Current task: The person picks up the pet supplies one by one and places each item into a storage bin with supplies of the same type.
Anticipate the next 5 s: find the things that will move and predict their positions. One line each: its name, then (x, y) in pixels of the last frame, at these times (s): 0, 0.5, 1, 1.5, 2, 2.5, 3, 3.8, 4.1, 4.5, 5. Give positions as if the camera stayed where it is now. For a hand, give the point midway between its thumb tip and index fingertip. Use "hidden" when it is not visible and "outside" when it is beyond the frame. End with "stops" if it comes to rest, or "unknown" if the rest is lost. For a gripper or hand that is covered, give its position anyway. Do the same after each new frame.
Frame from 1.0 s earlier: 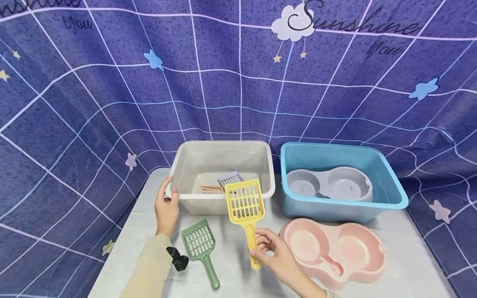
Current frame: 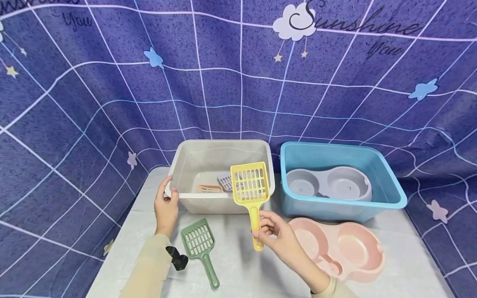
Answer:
yellow litter scoop: (252, 197) (252, 191) (253, 184) (250, 172) (249, 161) (250, 157) (249, 158) (241, 156) (240, 157) (242, 159) (249, 165)
right hand: (249, 224) (249, 217) (251, 208) (247, 195) (245, 184) (247, 178) (245, 177) (243, 170) (244, 171) (244, 171) (246, 166)

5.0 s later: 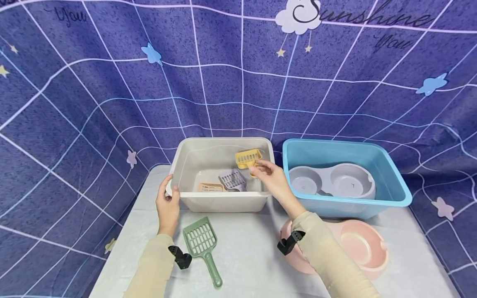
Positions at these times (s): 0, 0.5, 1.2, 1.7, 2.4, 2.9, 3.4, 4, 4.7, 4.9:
yellow litter scoop: (250, 164) (246, 178) stops
right hand: (248, 164) (252, 163) (256, 164) (253, 171) (250, 187) (243, 200) (237, 211) (226, 229) (223, 241) (223, 243)

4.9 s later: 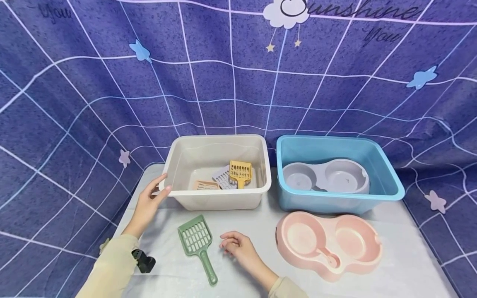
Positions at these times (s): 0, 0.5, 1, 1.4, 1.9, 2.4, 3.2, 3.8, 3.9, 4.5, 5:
green litter scoop: (198, 244) (198, 244) (198, 244) (198, 244) (199, 244) (200, 245) (205, 241) (207, 242) (207, 243) (211, 240) (213, 233)
right hand: (218, 241) (209, 255) (203, 256) (201, 257) (201, 259) (203, 260) (207, 258) (210, 261) (211, 261) (214, 261) (216, 254)

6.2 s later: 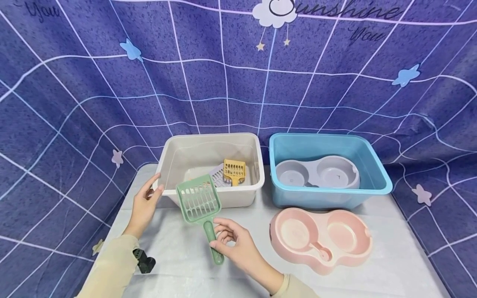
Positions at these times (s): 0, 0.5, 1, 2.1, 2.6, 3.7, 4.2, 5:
green litter scoop: (203, 213) (199, 208) (197, 200) (194, 176) (201, 163) (204, 160) (203, 161) (197, 185)
right hand: (206, 232) (203, 227) (201, 219) (202, 193) (208, 179) (211, 166) (210, 165) (212, 161)

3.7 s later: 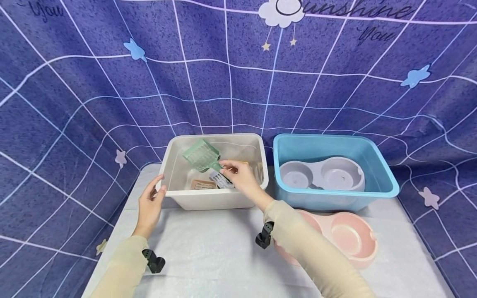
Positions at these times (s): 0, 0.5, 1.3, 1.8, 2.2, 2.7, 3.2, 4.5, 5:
green litter scoop: (208, 161) (207, 162) (200, 186) stops
right hand: (215, 167) (213, 166) (216, 162) (221, 159) (227, 161) (240, 165) (253, 176) (317, 179) (339, 177)

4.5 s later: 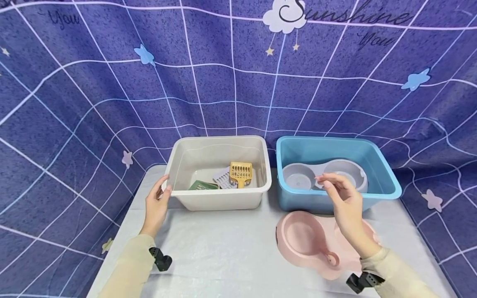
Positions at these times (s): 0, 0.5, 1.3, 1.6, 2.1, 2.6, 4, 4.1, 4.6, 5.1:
right hand: (320, 179) (340, 178) (367, 179) (381, 179) (397, 177) (400, 177) (386, 180) stops

